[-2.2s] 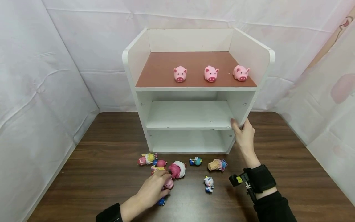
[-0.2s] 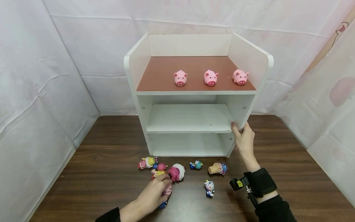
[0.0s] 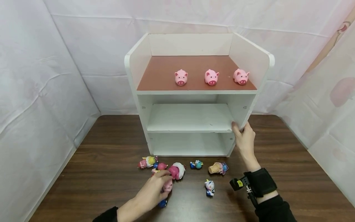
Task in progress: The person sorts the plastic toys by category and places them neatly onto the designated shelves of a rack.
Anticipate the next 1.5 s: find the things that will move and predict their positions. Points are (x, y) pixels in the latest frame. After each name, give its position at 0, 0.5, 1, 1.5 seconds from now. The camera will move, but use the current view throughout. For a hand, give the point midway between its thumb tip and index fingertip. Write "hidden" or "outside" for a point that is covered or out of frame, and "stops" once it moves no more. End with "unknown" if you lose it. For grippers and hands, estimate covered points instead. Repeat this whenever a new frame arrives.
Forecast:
pink rubber pig toy: (168, 185) (164, 168) (159, 146) (158, 118)
left hand: (169, 187) (166, 169) (161, 149) (161, 121)

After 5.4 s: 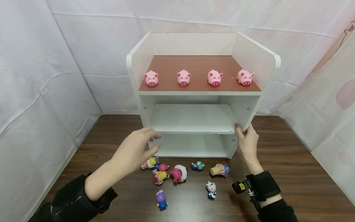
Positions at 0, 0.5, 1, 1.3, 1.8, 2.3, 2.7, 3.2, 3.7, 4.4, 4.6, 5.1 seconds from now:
pink bear figurine with striped hat: (149, 163) (149, 163) (149, 163) (151, 162) (151, 161) (147, 166) (142, 167) (143, 168) (142, 166) stops
left hand: (159, 143) (151, 160) (147, 164) (148, 165) (150, 164) (144, 169) (137, 169) (140, 167) (142, 166) (142, 167) (143, 167) (142, 164)

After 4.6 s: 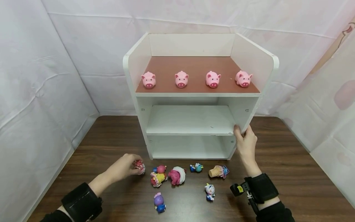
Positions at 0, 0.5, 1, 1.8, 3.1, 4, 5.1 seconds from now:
pink bear figurine with striped hat: (140, 166) (140, 166) (140, 168) (153, 155) (160, 120) hidden (156, 115)
left hand: (140, 169) (140, 166) (140, 167) (153, 153) (158, 117) (158, 109) (163, 157)

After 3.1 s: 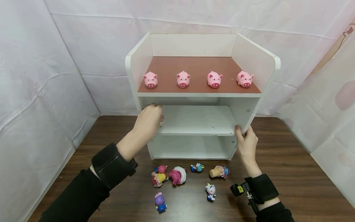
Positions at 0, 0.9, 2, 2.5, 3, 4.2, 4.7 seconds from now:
pink and yellow bear figurine with strawberry cream hat: (159, 179) (159, 179) (159, 179) (159, 179) (160, 179) (156, 174) (156, 173)
left hand: (159, 117) (160, 109) (164, 157) (160, 176) (159, 179) (153, 171) (155, 175)

